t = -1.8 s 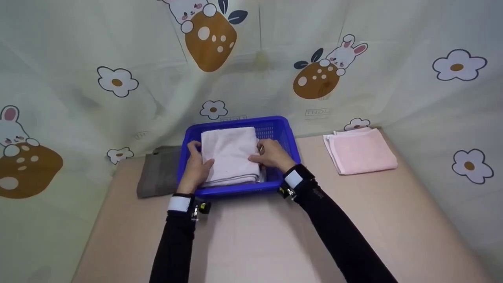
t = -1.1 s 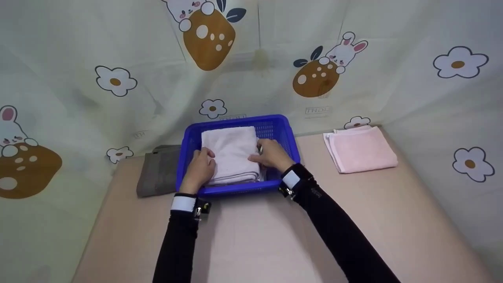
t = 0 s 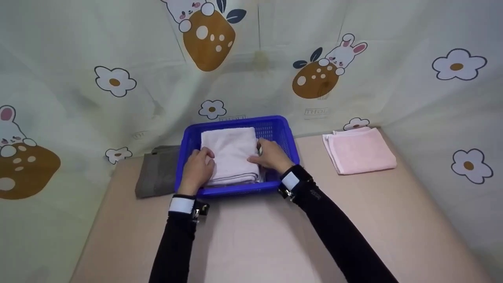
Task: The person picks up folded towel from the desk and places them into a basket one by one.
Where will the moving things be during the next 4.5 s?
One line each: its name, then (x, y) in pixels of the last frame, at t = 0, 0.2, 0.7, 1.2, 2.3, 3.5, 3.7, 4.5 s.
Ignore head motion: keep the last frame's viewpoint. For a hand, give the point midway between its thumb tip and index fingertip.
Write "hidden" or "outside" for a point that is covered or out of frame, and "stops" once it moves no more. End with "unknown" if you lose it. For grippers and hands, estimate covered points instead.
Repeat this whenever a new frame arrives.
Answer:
pink folded towel: (360, 151) (360, 151) (360, 151) (360, 151) (359, 151) (352, 159) (347, 170) (339, 211)
left hand: (209, 161) (209, 161) (221, 172) stops
right hand: (250, 157) (249, 152) (246, 147) (248, 148) (383, 160) (375, 171) (371, 182) (364, 219)

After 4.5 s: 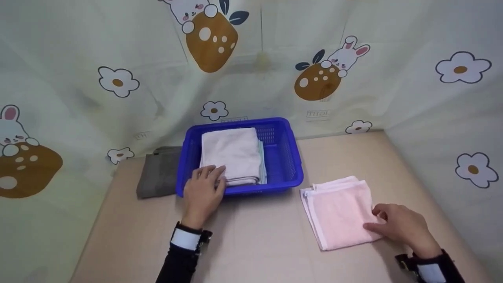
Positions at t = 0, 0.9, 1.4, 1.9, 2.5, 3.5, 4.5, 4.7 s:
pink folded towel: (340, 214) (317, 225) (279, 231) (277, 233) (277, 233) (278, 232) (279, 228) (280, 227)
left hand: (221, 174) (222, 174) (222, 174) (222, 176) (241, 230) (251, 236) (253, 229) (253, 230)
right hand: (366, 223) (335, 222) (300, 226) (295, 226) (296, 227) (293, 225) (298, 222) (299, 222)

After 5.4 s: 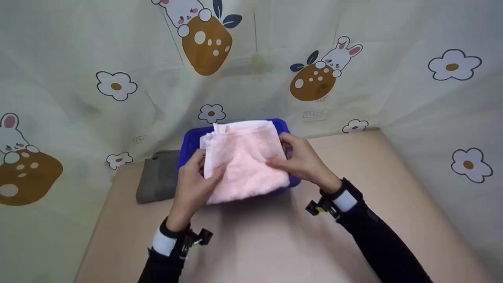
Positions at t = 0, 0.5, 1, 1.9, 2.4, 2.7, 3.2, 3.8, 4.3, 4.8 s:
pink folded towel: (244, 161) (225, 151) (228, 155) (229, 158) (229, 160) (229, 159) (227, 158) stops
left hand: (218, 163) (198, 150) (205, 161) (209, 166) (210, 170) (210, 170) (209, 164) (145, 161) (140, 186) (143, 193)
right hand: (265, 158) (241, 142) (246, 141) (241, 153) stops

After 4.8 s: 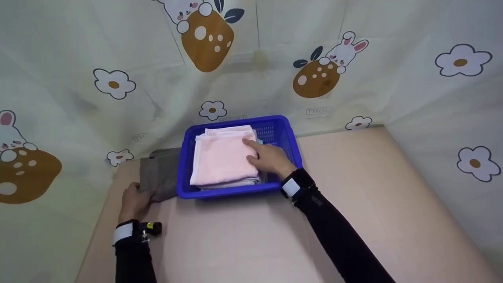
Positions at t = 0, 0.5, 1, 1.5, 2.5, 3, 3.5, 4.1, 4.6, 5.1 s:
gray folded towel: (160, 175) (158, 203) (152, 239) (151, 245) (244, 234) (260, 235) stops
left hand: (144, 191) (132, 218) (121, 264) (121, 272) (217, 246) (235, 244) (230, 238) (228, 233) (228, 241) (235, 241)
right hand: (242, 151) (242, 150) (242, 150) (242, 150) (241, 150) (242, 150) (242, 148) (268, 144) (291, 204) (281, 226)

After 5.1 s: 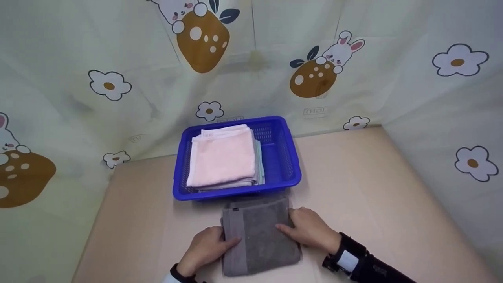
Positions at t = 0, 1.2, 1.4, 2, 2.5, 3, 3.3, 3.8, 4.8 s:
gray folded towel: (261, 237) (257, 230) (253, 222) (224, 160) stops
left hand: (232, 243) (224, 236) (220, 228) (192, 164) (192, 163) (198, 156) (203, 158) (203, 159) (199, 155)
right hand: (279, 228) (282, 220) (279, 212) (244, 153) (243, 153) (243, 154) (244, 155) (243, 156) (246, 153)

